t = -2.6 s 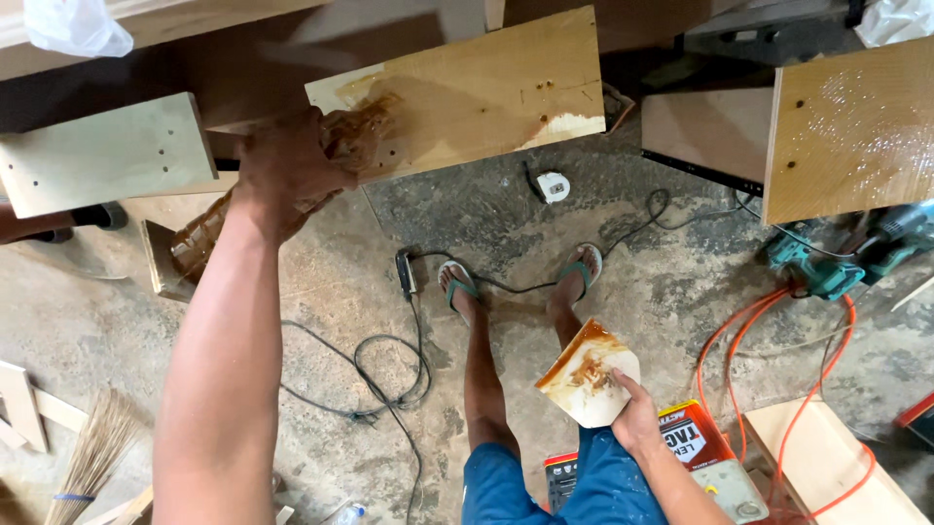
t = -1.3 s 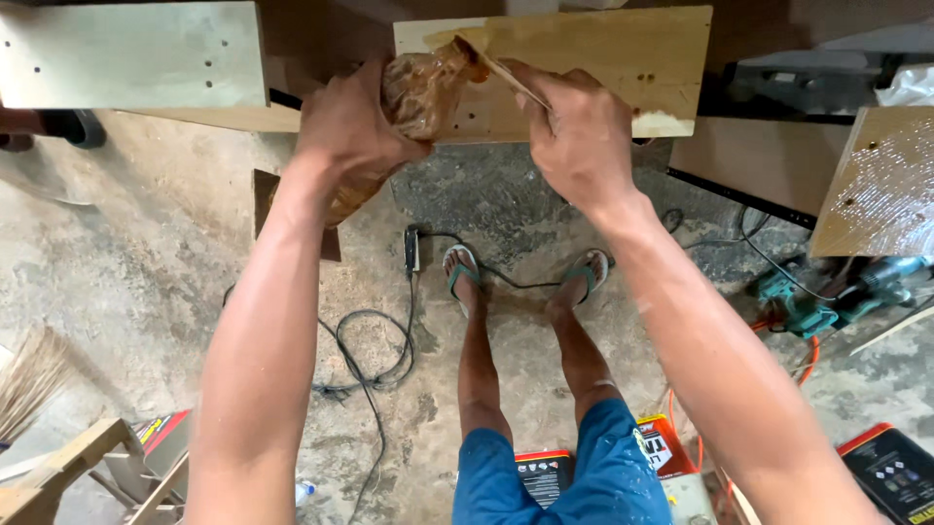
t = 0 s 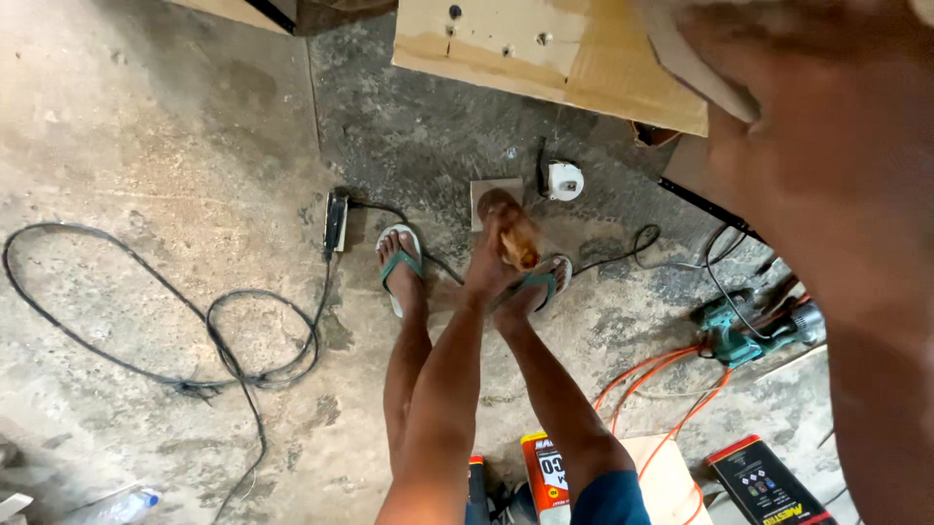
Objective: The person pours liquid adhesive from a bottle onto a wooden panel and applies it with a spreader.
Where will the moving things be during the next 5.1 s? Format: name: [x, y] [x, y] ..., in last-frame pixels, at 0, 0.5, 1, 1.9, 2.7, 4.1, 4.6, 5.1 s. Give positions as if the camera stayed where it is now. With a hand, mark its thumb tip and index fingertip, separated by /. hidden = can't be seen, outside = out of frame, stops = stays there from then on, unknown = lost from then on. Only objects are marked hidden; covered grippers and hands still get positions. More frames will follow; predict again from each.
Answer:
flat glue-stained spreader: [693, 58] [711, 23] outside outside outside outside outside outside
left hand: [532, 259]/[508, 208] [442, 225]/[438, 196] outside outside outside outside [393, 21]/outside [384, 19]/outside
right hand: [732, 101]/[673, 23] [728, 125]/outside [661, 7]/outside outside [642, 38]/outside outside outside outside

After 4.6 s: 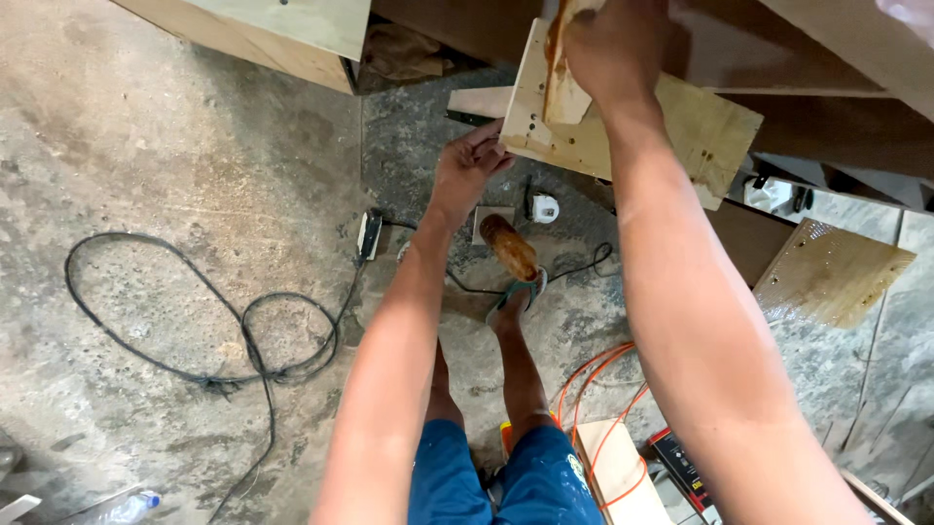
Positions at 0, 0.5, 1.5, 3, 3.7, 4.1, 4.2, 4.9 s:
flat glue-stained spreader: [569, 61] [624, 71] [511, 69] hidden [526, 123] [651, 87] [662, 106] [503, 51]
left hand: [503, 146]/[506, 119] [502, 147]/[505, 123] [475, 149]/[501, 127] [446, 128]/[500, 127] [439, 129]/[494, 125] [468, 144]/[500, 124] stops
right hand: [596, 25]/outside [620, 75]/[620, 84] [533, 64]/[540, 71] [605, 131]/[582, 108] [542, 142]/[546, 156] [653, 106]/[647, 101] [665, 101]/[677, 110] [530, 49]/outside

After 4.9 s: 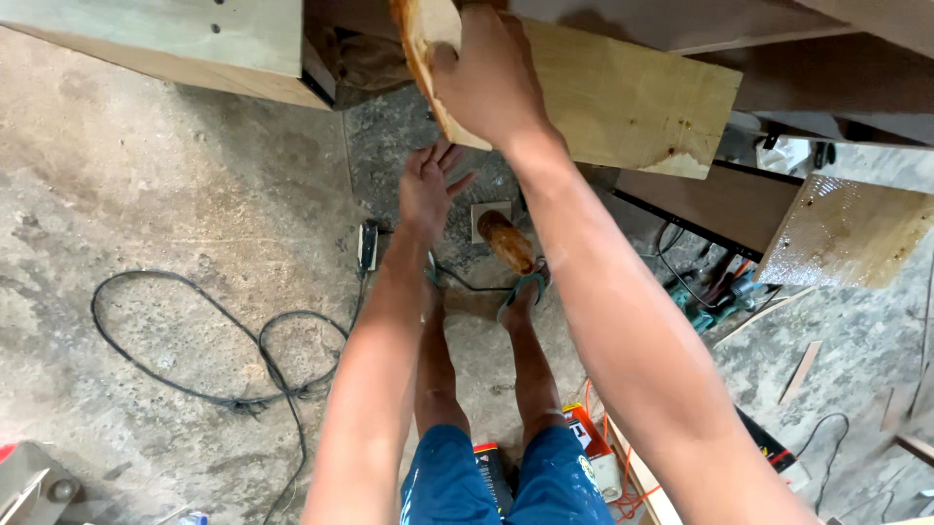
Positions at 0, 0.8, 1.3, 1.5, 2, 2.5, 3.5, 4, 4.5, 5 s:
plastic bottle of amber adhesive with square base: [504, 239] [504, 239] [504, 239] [504, 239] [504, 239] [504, 239] [504, 239] [504, 239] [507, 249] [486, 257]
flat glue-stained spreader: [433, 51] [603, 63] [407, 18] [578, 94] [624, 114] [753, 183] [746, 192] [710, 339] [632, 374] [622, 364]
left hand: [425, 147]/[457, 128] [426, 150]/[458, 124] [432, 148]/[453, 144] [437, 151]/[452, 120] [444, 152]/[453, 119] [492, 131]/[467, 109] [513, 131]/[497, 107] [499, 216]/[491, 193] [527, 274]/[499, 241] [502, 274]/[480, 250]
right hand: [461, 45]/outside [598, 84]/[599, 90] [438, 34]/outside [600, 121]/[572, 79] [622, 147]/[593, 125] [745, 208]/[719, 194] [756, 220]/[716, 208] [708, 357]/[708, 341] [640, 384]/[647, 365] [633, 382]/[654, 356]

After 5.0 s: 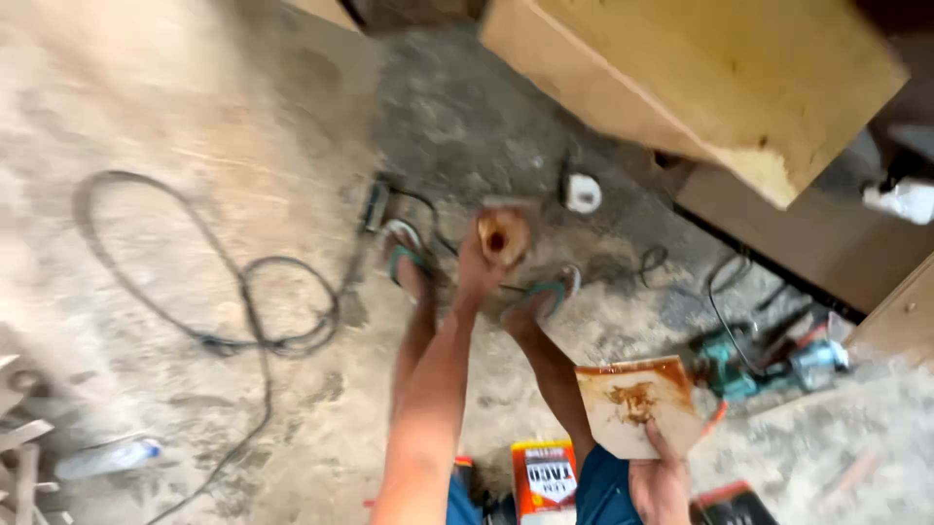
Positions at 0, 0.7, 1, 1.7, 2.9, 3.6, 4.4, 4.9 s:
plastic bottle of amber adhesive with square base: [501, 236] outside outside outside outside outside outside [172, 72]
flat glue-stained spreader: [639, 407] [471, 396] [470, 331] [461, 252] [385, 220] outside outside outside
left hand: [513, 258]/[492, 222] outside outside outside outside outside outside [205, 71]/[163, 51]
right hand: [649, 434]/[685, 409] [491, 437]/[518, 373] [490, 350]/[508, 314] [485, 270]/[494, 250] [394, 236]/[421, 217] outside outside outside

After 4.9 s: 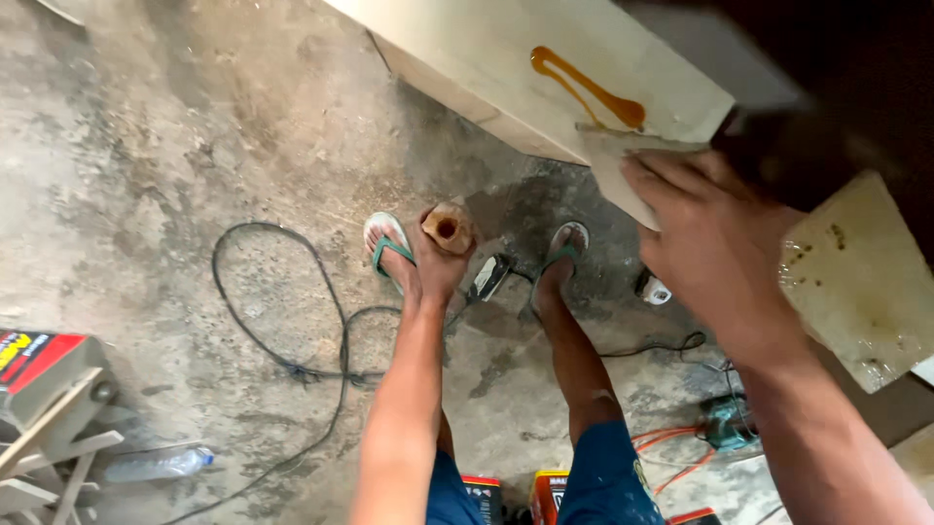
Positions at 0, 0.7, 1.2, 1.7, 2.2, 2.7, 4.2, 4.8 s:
plastic bottle of amber adhesive with square base: [445, 233] [460, 247] stops
flat glue-stained spreader: [642, 172] [667, 182] [685, 192] [637, 194] [762, 189] [680, 239] [739, 253] [631, 168]
left hand: [474, 239]/[433, 210] [430, 276]/[415, 237] [427, 21]/[398, 47] [397, 93]/[369, 103] [396, 98]/[366, 108] [403, 94]/[372, 103] [399, 95]/[368, 107] [394, 104]/[365, 112]
right hand: [670, 220]/[628, 165] [695, 239]/[645, 164] [697, 242]/[652, 192] [621, 239]/[602, 229] [757, 232]/[718, 228] [664, 273]/[625, 256] [743, 285]/[681, 272] [657, 200]/[628, 211]

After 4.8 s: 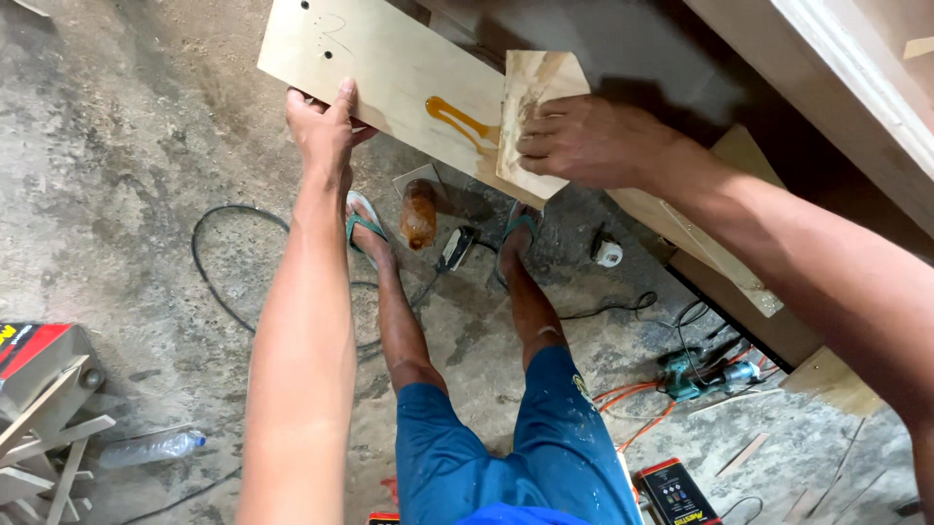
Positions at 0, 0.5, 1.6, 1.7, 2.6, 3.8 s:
flat glue-stained spreader: [540, 125] [663, 192] [479, 145] [477, 144] [509, 144] [497, 132]
left hand: [349, 80]/[326, 88] [348, 86]/[323, 94] [340, 88]/[283, 31] [341, 87]/[286, 30] [340, 84]/[284, 35] [340, 81]/[278, 35]
right hand: [562, 150]/[540, 160] [704, 210]/[644, 216] [472, 179]/[456, 132] [470, 179]/[453, 131] [490, 168]/[481, 129] [490, 158]/[477, 105]

